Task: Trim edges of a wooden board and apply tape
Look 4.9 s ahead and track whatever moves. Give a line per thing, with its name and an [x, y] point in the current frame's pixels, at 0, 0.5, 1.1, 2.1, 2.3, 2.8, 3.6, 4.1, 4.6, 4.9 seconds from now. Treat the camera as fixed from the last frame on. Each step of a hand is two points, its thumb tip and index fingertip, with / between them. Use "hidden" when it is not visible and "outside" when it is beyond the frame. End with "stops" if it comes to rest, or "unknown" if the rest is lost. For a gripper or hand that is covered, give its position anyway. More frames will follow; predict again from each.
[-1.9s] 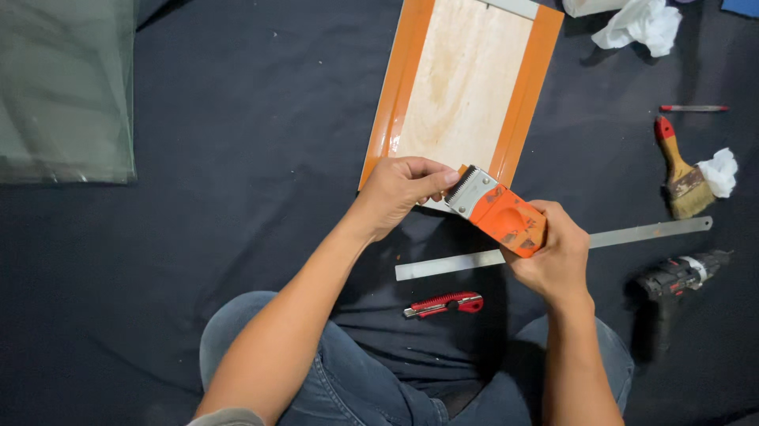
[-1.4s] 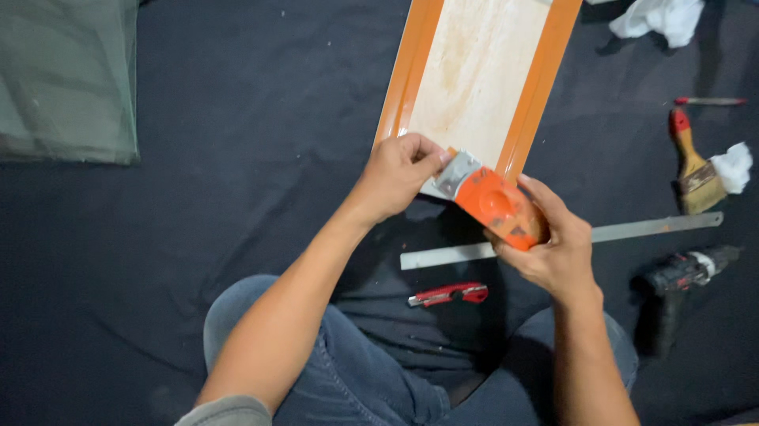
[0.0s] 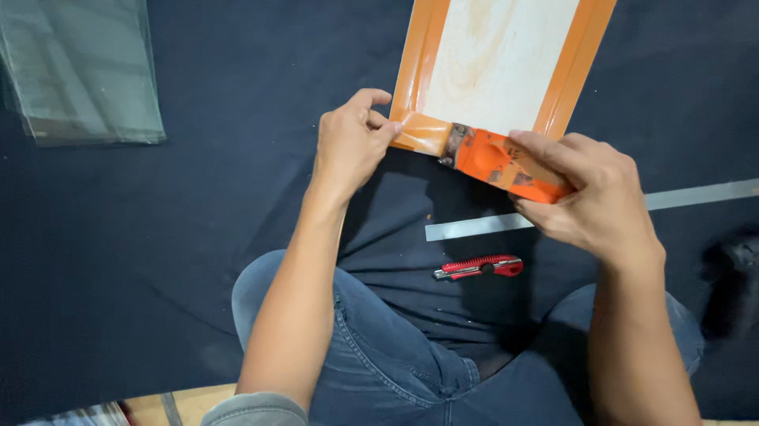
orange tape dispenser with brown tape: [505, 163] [505, 163] [497, 168] [495, 162] [494, 163] [494, 163] [494, 162] [492, 161] stops
left hand: [397, 125]/[391, 103] [397, 128]/[391, 122] [389, 123]/[385, 132] [388, 129]/[369, 94] [384, 130]/[369, 96] [385, 129]/[368, 97] [384, 132]/[369, 94] [387, 132]/[359, 90] [443, 191]/[437, 116] [442, 180]/[421, 112]
right hand: [529, 189]/[516, 138] [533, 193]/[514, 135] [526, 195]/[504, 139] [519, 193]/[498, 134] [518, 194]/[495, 133] [515, 193]/[495, 133] [517, 189]/[493, 132] [517, 190]/[493, 130] [511, 189]/[491, 127] [500, 189]/[489, 130]

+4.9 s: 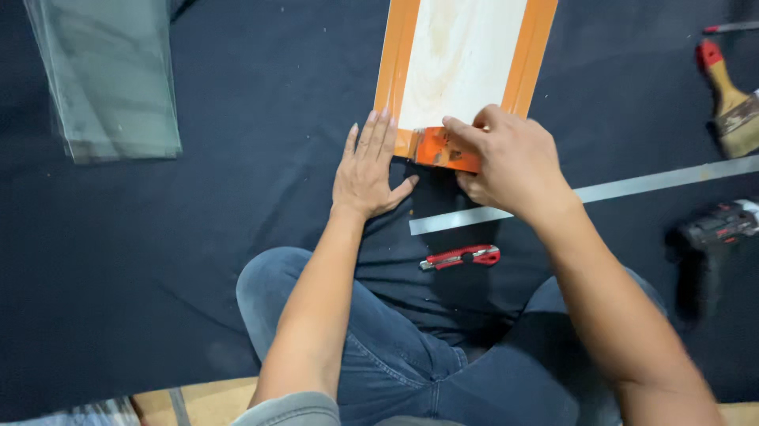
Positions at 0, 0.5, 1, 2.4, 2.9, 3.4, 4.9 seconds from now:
orange tape dispenser with brown tape: [451, 149] [452, 148] [583, 180] [568, 172] [565, 170] [566, 170] [594, 168]
left hand: [419, 177]/[394, 118] [416, 174]/[396, 119] [412, 172]/[395, 122] [412, 171]/[395, 121] [412, 171]/[394, 120] [416, 178]/[395, 121] [507, 226]/[543, 158]
right hand: [463, 177]/[448, 127] [469, 180]/[449, 139] [603, 206]/[583, 166] [590, 197]/[563, 161] [586, 196]/[557, 159] [582, 192]/[554, 158] [471, 273]/[474, 245]

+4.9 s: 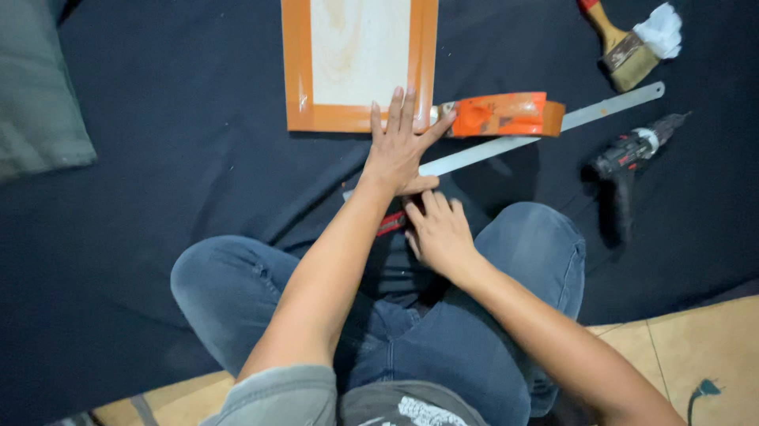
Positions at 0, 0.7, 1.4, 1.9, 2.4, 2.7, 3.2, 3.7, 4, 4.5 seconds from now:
orange tape dispenser with brown tape: [500, 116] [500, 116] [500, 116] [500, 116] [500, 116] [500, 116] [500, 116] [500, 116] [503, 102] [504, 135]
red utility knife: [393, 222] [491, 186] [454, 117] [439, 124] [442, 123] [440, 124] [439, 114] [499, 46] stops
left hand: [436, 186]/[454, 115] [447, 184]/[452, 114] [455, 182]/[455, 113] [436, 168]/[441, 118] [429, 165]/[442, 118] [451, 182]/[447, 120] [450, 188]/[451, 113] [453, 186]/[454, 110] [462, 180]/[453, 97] [275, 89]/[248, 58]
right hand: [409, 237]/[408, 209] [504, 207]/[497, 190] [455, 136]/[463, 103] [436, 137]/[439, 110] [432, 134]/[437, 112] [427, 137]/[428, 118] [434, 102]/[434, 120] [459, 86]/[505, 1] [528, 133]/[517, 74] [510, 143]/[517, 132]

